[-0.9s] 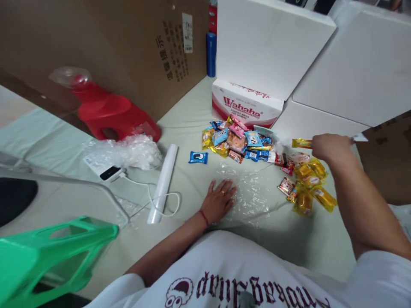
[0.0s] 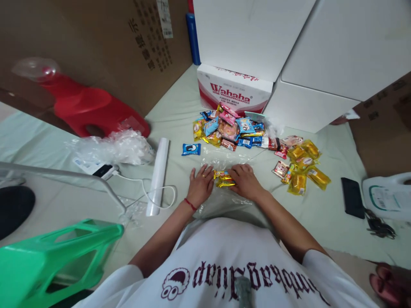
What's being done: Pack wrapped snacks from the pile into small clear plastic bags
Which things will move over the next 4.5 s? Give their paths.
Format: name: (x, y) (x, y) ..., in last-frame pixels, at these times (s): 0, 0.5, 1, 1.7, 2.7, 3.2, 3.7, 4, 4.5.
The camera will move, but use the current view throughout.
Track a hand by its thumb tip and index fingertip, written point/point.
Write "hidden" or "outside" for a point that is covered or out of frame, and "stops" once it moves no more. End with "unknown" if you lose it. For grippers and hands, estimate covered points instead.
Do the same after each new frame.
clear plastic wrap sheet: (225, 174) (229, 182) (230, 172) (230, 172) (237, 174) (223, 171) (249, 177) (259, 180) (342, 147)
bunch of yellow snack sticks: (224, 179) (231, 181) (231, 175) (229, 173) (237, 174) (223, 171) (249, 177) (259, 180) (342, 147)
left hand: (213, 179)/(218, 172) (209, 204)/(213, 193) (210, 167)/(209, 171) (207, 167)/(207, 168) (229, 178)/(231, 175) (217, 173)/(215, 168) (245, 196)/(254, 180) (262, 217)/(275, 214) (220, 190)/(226, 190)
right hand: (230, 187)/(226, 170) (251, 204)/(246, 203) (249, 165)/(251, 168) (234, 181)/(224, 180) (250, 174)/(250, 175) (229, 168)/(228, 170) (259, 178)/(254, 176) (271, 189)/(267, 188) (345, 145)/(343, 148)

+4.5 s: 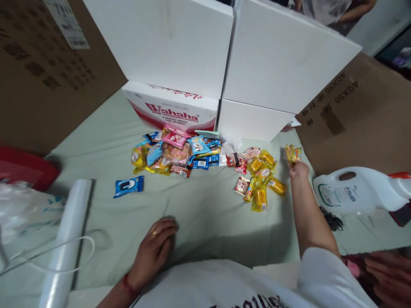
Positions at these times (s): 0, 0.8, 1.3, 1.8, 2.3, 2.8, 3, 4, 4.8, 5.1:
clear plastic wrap sheet: (293, 154) (282, 140) stops
bunch of yellow snack sticks: (293, 154) (282, 140) stops
clear plastic wrap sheet: (232, 145) (232, 145) (242, 149) (211, 209) (218, 194) (221, 189) (218, 194) (210, 206) (193, 231) (211, 229)
small clear plastic piece: hidden hidden hidden (201, 206) (187, 201) hidden hidden (214, 177) stops
left hand: (169, 237)/(178, 234) (151, 252)/(157, 246) (144, 255)/(154, 253) (195, 206)/(194, 204) (181, 203)/(178, 197) (218, 192)/(215, 194) (217, 205)/(212, 208) (181, 206)/(180, 207) (173, 227)/(181, 228) (208, 220)/(200, 211)
right hand: (294, 153)/(294, 155) (262, 136)/(261, 135) (249, 149)/(248, 146) (225, 214)/(227, 210) (222, 200)/(227, 198) (232, 198)/(233, 193) (222, 203)/(226, 195) (233, 198)/(236, 197) (195, 239)/(192, 238) (212, 266)/(202, 272)

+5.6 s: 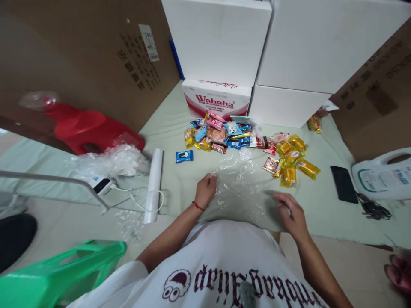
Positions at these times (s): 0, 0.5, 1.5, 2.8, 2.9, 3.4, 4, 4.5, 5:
clear plastic wrap sheet: (240, 190) (225, 188) (239, 188) (227, 185) (226, 185) (230, 181) (231, 171) (231, 175) (225, 176)
yellow and red-white snack packets: (272, 166) (272, 166) (265, 168) (229, 179) (231, 178) (232, 179) (232, 179) (232, 176) (228, 177)
left hand: (216, 175)/(211, 185) (194, 185)/(189, 185) (221, 176)/(223, 166) (198, 188)/(204, 180) (197, 202)/(206, 190) (200, 195)/(202, 199) (205, 159)/(207, 158) (228, 183)/(229, 182) (198, 171)/(199, 168)
right hand: (274, 205)/(269, 194) (251, 167)/(250, 171) (261, 176)/(265, 165) (239, 185)/(227, 182) (242, 190)/(230, 183) (254, 202)/(250, 203) (250, 163)/(249, 161) (234, 162)/(235, 165) (231, 184)/(222, 178)

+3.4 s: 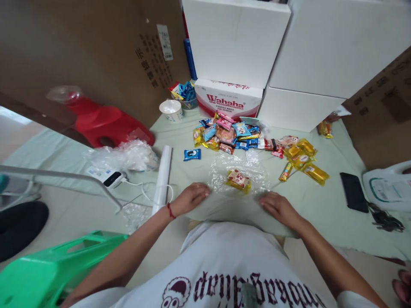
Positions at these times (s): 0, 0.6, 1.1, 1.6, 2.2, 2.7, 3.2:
clear plastic wrap sheet: (238, 181) (239, 172) (240, 178) (233, 177) (242, 175) (242, 179) (236, 175)
left hand: (208, 193)/(209, 198) (213, 158)/(216, 157) (235, 183)/(236, 182) (206, 169)/(207, 167) (238, 172)/(240, 180) (240, 181)/(242, 177) (232, 177)/(229, 174)
right hand: (262, 203)/(257, 205) (258, 164)/(257, 162) (242, 162)/(242, 166) (238, 184)/(229, 177) (240, 190)/(237, 189) (253, 176)/(254, 180) (240, 168)/(240, 174)

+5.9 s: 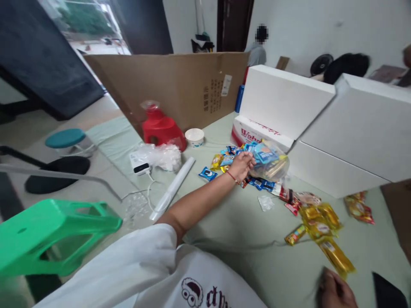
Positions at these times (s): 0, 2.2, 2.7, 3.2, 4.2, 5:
white paper bowl: (195, 138) (234, 178) (237, 226) (238, 217) hidden (382, 191)
wad of clear plastic: (195, 134) (235, 179) (236, 225) (296, 182) stops
left hand: (255, 154)/(250, 158) (224, 195)/(227, 197) (224, 231)/(234, 218) (223, 227)/(229, 231) (227, 226)/(229, 228) (219, 229)/(222, 234)
right hand: (327, 275)/(328, 274) (297, 250)/(305, 234) (246, 228)/(240, 217) (306, 172)/(316, 171) unknown

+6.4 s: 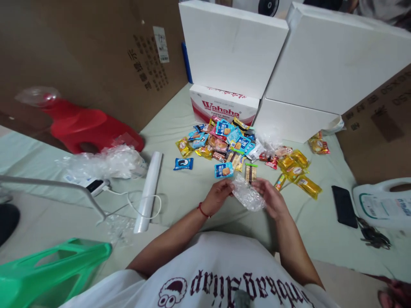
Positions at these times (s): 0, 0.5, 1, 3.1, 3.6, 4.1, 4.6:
small clear plastic piece: (247, 193) (241, 192) (243, 191) (210, 207) (196, 223) (180, 242) hidden
clear plastic wrap sheet: hidden hidden hidden hidden hidden (271, 156) (249, 190)
left hand: (235, 185)/(233, 189) (231, 183)/(227, 183) (223, 183)/(220, 186) (214, 204)/(211, 190) unknown
right hand: (265, 184)/(256, 184) (243, 188)/(244, 190) (262, 189)/(263, 190) (214, 215)/(212, 213) (280, 165)/(279, 165) (270, 154)/(273, 161) (260, 192)/(261, 198)

